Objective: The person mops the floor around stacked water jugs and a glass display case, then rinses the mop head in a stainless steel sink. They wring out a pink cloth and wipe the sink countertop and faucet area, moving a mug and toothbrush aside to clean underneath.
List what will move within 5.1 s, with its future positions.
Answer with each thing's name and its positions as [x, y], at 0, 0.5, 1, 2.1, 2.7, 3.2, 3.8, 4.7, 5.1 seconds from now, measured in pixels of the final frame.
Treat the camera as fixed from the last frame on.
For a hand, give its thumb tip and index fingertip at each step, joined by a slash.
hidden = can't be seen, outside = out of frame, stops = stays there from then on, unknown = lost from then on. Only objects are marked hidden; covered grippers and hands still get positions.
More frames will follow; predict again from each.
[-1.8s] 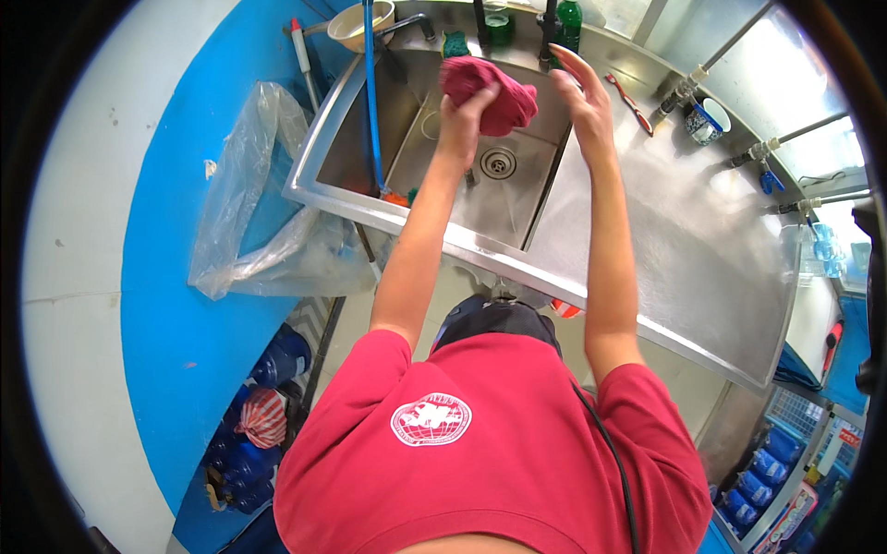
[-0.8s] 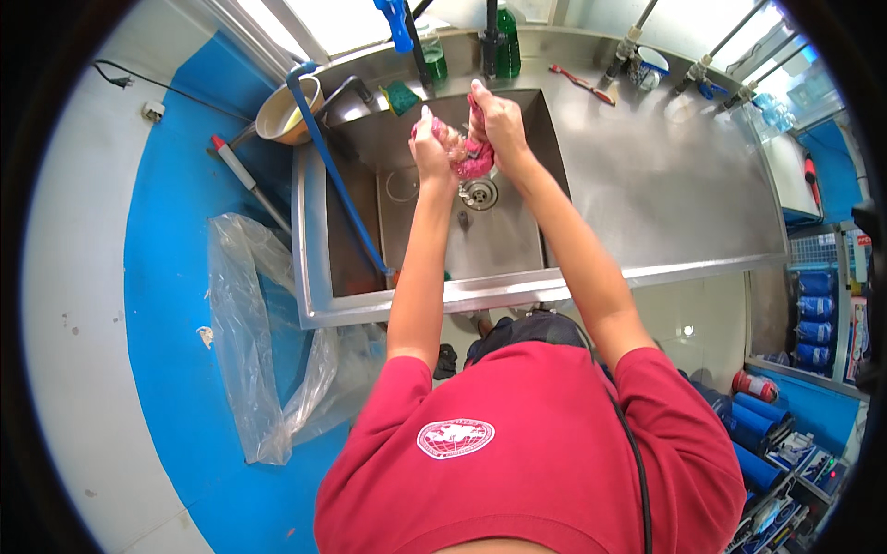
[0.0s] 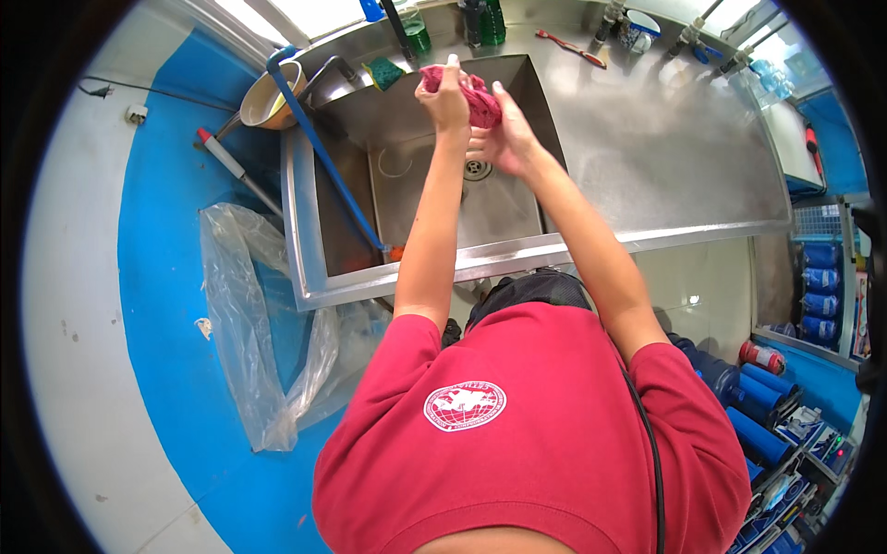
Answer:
pink cloth: [471, 97] [462, 79] [480, 115] [529, 113] [481, 144] [516, 147] hidden hidden [521, 151]
left hand: [453, 59]/[454, 72] [429, 53]/[452, 64] [512, 109]/[487, 129] [540, 72]/[532, 99] [490, 67]/[484, 97] [545, 121]/[517, 151] [540, 132]/[519, 135] [552, 138]/[539, 142] [524, 103]/[519, 126]
right hand: [488, 85]/[458, 102] [454, 62]/[464, 43] [464, 169]/[460, 163] [535, 101]/[500, 105] [467, 138]/[457, 121] [480, 179]/[480, 175] [482, 171]/[476, 158] [469, 176]/[469, 173] [514, 203]/[506, 197]

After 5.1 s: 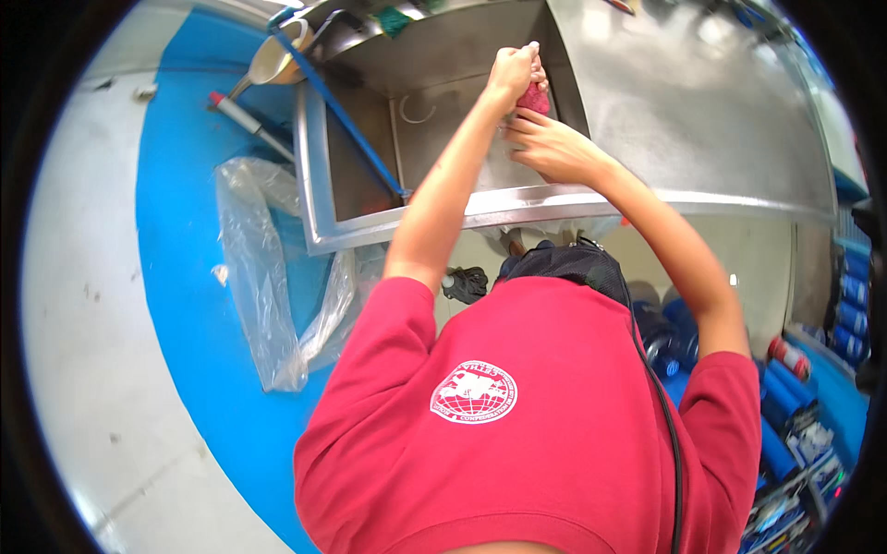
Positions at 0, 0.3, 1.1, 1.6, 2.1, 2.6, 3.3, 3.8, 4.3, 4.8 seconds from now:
pink cloth: [534, 94] [564, 96] [528, 79] [490, 109] [510, 87] [486, 90] [291, 106] [326, 229] [296, 175] [393, 199]
left hand: [536, 45]/[531, 68] [535, 34]/[549, 79] [576, 67]/[566, 89] [488, 76]/[495, 82] [518, 91]/[513, 113] [498, 83]/[482, 107] [300, 227]/[299, 229] [306, 237]/[307, 233] [304, 232]/[307, 228] [306, 220]/[308, 218]
right hand: [527, 150]/[519, 143] [583, 76]/[536, 82] [560, 55]/[471, 47] [467, 103]/[451, 104] [485, 155]/[486, 144] [477, 153]/[477, 146] [296, 111]/[277, 102] [341, 231]/[319, 238] [309, 173]/[291, 177] [417, 189]/[395, 210]

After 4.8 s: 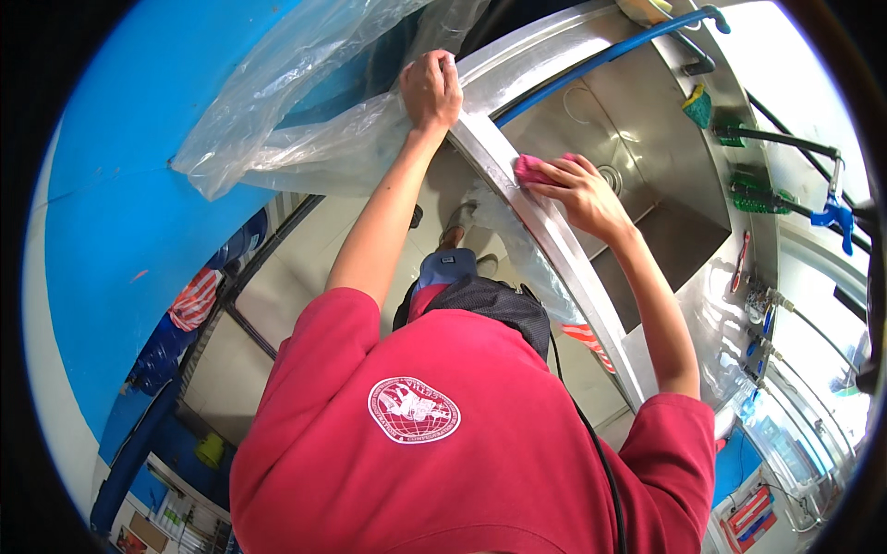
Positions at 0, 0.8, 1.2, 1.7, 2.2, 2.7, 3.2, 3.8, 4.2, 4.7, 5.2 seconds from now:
pink cloth: [541, 170] [608, 268] [629, 305] [572, 34] [498, 136] [617, 208] [605, 16] [470, 110] [632, 330] [661, 391] [650, 319]
left hand: [451, 58]/[448, 56] [427, 45]/[433, 50] [436, 47]/[442, 55] [450, 62]/[454, 67] [466, 72]/[458, 59] [464, 67]/[459, 68] [455, 69]/[460, 67] [455, 57]/[458, 58] [442, 46]/[443, 50] [469, 121]/[471, 108] [568, 215]/[574, 211]
right hand: [564, 194]/[531, 179] [532, 199]/[549, 177] [637, 294]/[653, 289] [562, 10]/[581, 2] [486, 152]/[506, 118] [613, 193]/[635, 198] [602, 19]/[613, 5] [462, 127]/[469, 98] [625, 329]/[642, 330] [662, 386]/[673, 394] [636, 323]/[658, 319]

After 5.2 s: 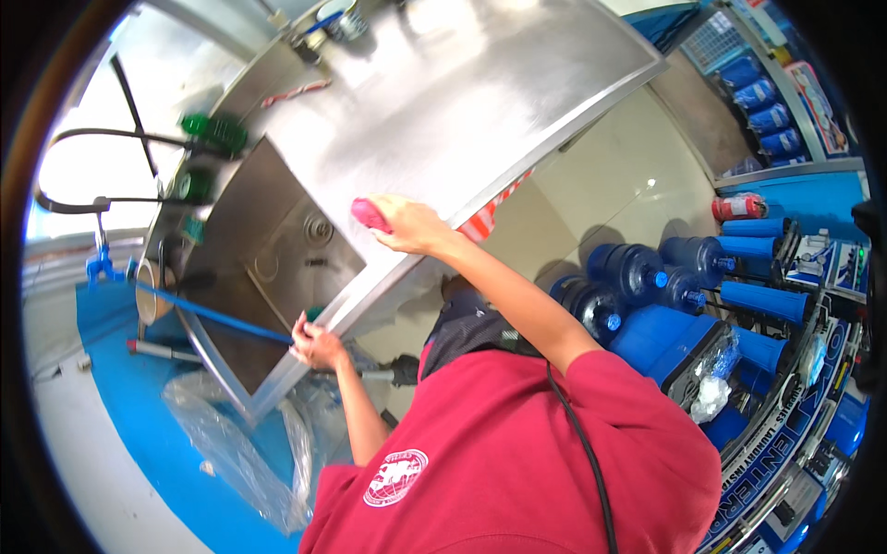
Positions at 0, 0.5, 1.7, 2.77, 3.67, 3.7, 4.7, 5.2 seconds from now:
pink cloth: [370, 213] [639, 61] [518, 64] [448, 85] [541, 92] [543, 92] [608, 57] [586, 75]
left hand: [303, 325]/[302, 317] [304, 345]/[303, 338] [494, 32]/[487, 37] [422, 104]/[401, 102] [492, 128]/[498, 116] [502, 128]/[504, 117] [516, 60]/[505, 42] [400, 312]/[380, 320]
right hand: [379, 230]/[368, 199] [635, 63]/[642, 48] [536, 68]/[519, 58] [470, 28]/[462, 1] [587, 94]/[577, 90] [590, 100]/[580, 94] [614, 65]/[601, 49] [556, 90]/[556, 58]

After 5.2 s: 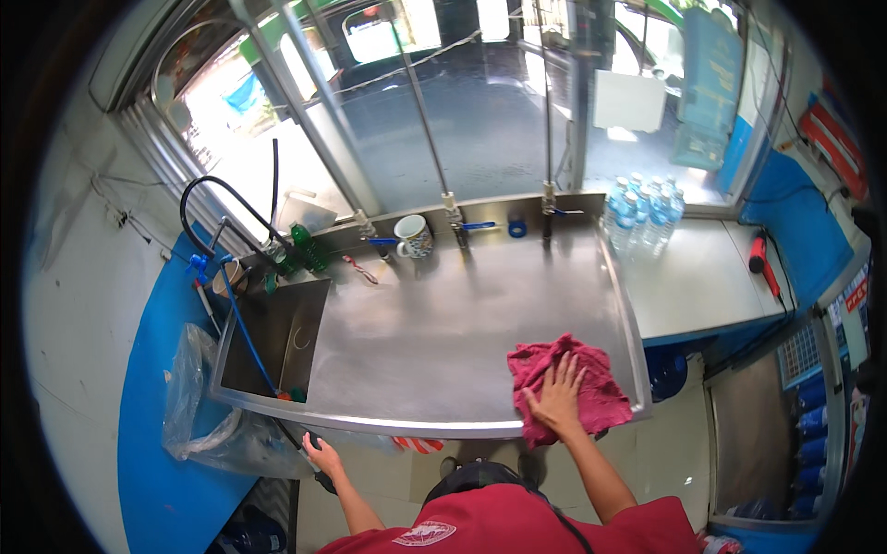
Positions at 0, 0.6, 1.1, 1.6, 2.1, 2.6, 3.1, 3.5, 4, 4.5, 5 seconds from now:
pink cloth: [568, 389] [362, 369] [363, 358] [606, 367] [446, 335] [581, 277] [572, 285] [543, 299] [515, 264] [510, 321] [511, 340]
left hand: [319, 438]/[307, 431] [302, 394]/[296, 394] [300, 397]/[295, 394] [298, 407]/[289, 403] [330, 411]/[311, 411] [331, 414]/[312, 414] [331, 415]/[314, 414] [336, 416]/[318, 414] [338, 415]/[321, 412] [363, 309]/[364, 293] [376, 278]/[374, 268]
right hand: [525, 390]/[555, 360] [331, 378]/[343, 345] [357, 358]/[366, 331] [601, 346]/[629, 335] [418, 344]/[425, 312] [568, 266]/[583, 246] [554, 300]/[560, 273] [518, 304]/[518, 273] [488, 258]/[502, 234] [496, 339]/[485, 320] [502, 353]/[493, 324]

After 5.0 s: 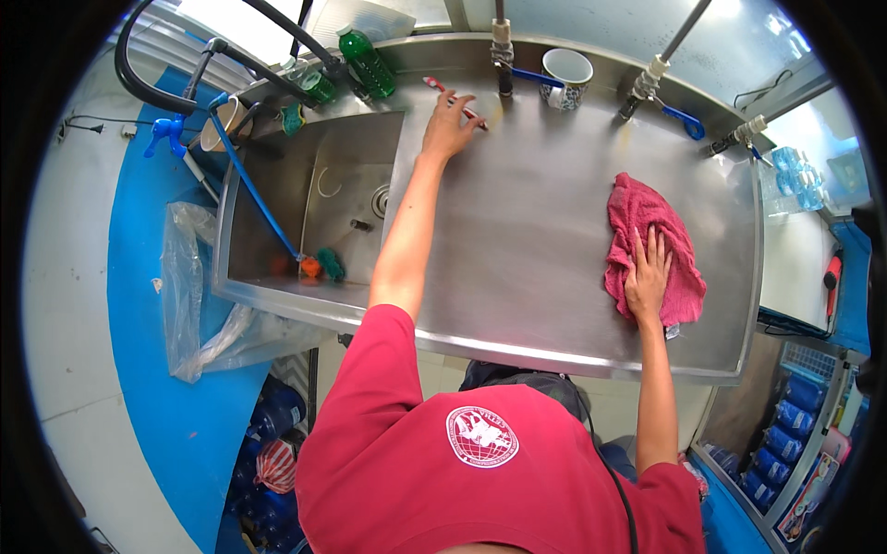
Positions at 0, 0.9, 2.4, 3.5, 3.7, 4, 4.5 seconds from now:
pink cloth: [653, 255] [654, 256] [488, 190] [582, 186] [592, 171] [594, 159] [550, 117]
red and white toothbrush: [456, 104] [445, 123] [425, 80] [443, 75] stops
white patterned mug: [565, 79] [565, 79] [565, 79] [564, 78] [559, 88] [547, 118] [504, 188]
left hand: [471, 116]/[469, 102] [442, 106]/[455, 96] [457, 85]/[459, 79] [558, 86]/[561, 105] [540, 101]/[541, 123] [516, 144]/[516, 169] [467, 243]/[470, 271]
right hand: [635, 264]/[637, 228] [635, 262]/[639, 232] [493, 213]/[492, 180] [572, 173]/[599, 151] [575, 154]/[598, 131] [573, 144]/[589, 117] [511, 105]/[528, 82]

